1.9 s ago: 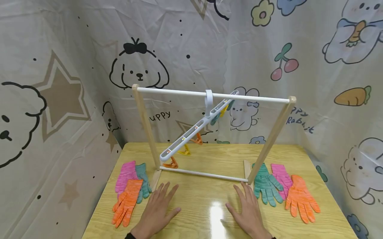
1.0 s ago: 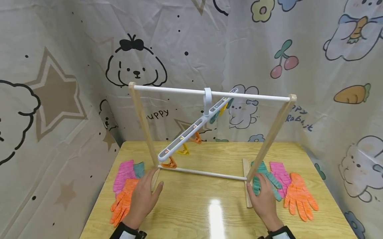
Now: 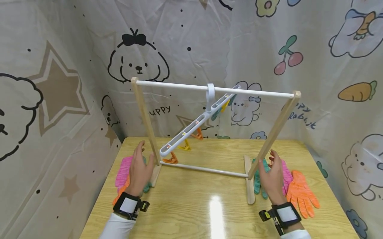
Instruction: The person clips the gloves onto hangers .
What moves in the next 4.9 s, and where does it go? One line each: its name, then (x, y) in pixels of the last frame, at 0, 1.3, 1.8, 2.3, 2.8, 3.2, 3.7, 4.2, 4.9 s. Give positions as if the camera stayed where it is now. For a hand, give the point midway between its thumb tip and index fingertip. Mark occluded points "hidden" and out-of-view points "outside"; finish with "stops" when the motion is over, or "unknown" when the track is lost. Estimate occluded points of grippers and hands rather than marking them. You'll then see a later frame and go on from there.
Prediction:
left hand: (147, 145) (151, 137) (151, 138) (151, 139) (151, 142) stops
right hand: (259, 153) (251, 151) (251, 153) (251, 151) (251, 149) stops

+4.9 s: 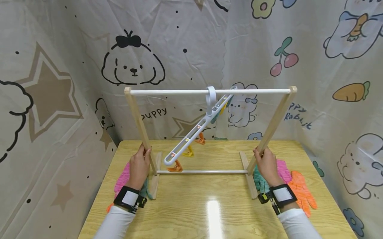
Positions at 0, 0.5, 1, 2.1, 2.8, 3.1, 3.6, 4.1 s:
left hand: (148, 146) (147, 146) (148, 146) (147, 157) (157, 169) (158, 172) (155, 175) (143, 176)
right hand: (249, 149) (249, 148) (249, 148) (251, 160) (239, 168) (231, 170) (220, 176) (211, 179)

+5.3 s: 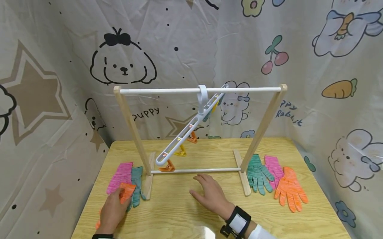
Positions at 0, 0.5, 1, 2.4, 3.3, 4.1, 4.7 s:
orange glove: (121, 198) (121, 198) (122, 194) (130, 184) (145, 177) (150, 177) (152, 181)
left hand: (126, 191) (127, 195) (123, 193) (127, 177) (140, 168) (146, 170) (148, 170)
right hand: (188, 181) (186, 181) (186, 182) (186, 175) (176, 170) (167, 167) (161, 165)

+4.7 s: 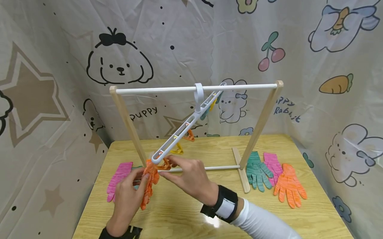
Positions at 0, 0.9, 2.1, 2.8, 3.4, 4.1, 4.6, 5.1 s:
white hanger with colored clips: (196, 115) (201, 112) (203, 109) stops
orange glove: (150, 180) (154, 181) (161, 177) (165, 174) (165, 170) stops
left hand: (146, 170) (150, 173) (154, 169) (157, 162) (157, 157) stops
right hand: (159, 164) (159, 158) (158, 149) (156, 145) (156, 145) stops

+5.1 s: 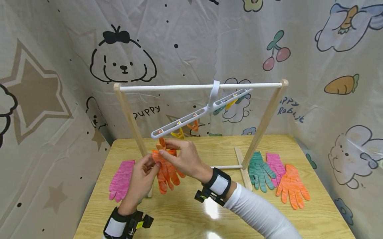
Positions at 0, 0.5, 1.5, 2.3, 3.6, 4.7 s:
orange glove: (167, 169) (168, 170) (166, 169) (164, 167) (177, 165) (177, 165)
left hand: (159, 157) (159, 160) (158, 161) (157, 159) (156, 162) (160, 174)
right hand: (157, 147) (157, 149) (157, 150) (162, 150) (183, 155) (196, 168)

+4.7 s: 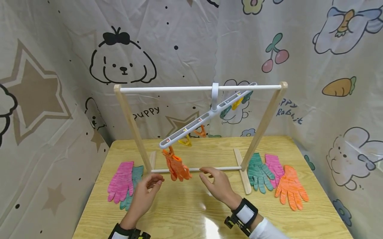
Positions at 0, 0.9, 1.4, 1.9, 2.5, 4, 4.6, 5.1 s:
left hand: (160, 176) (169, 183) (176, 185) (181, 186) (188, 187) (201, 194) stops
right hand: (196, 170) (213, 175) (223, 175) (235, 174) (254, 174) (281, 181) (284, 183) (287, 182)

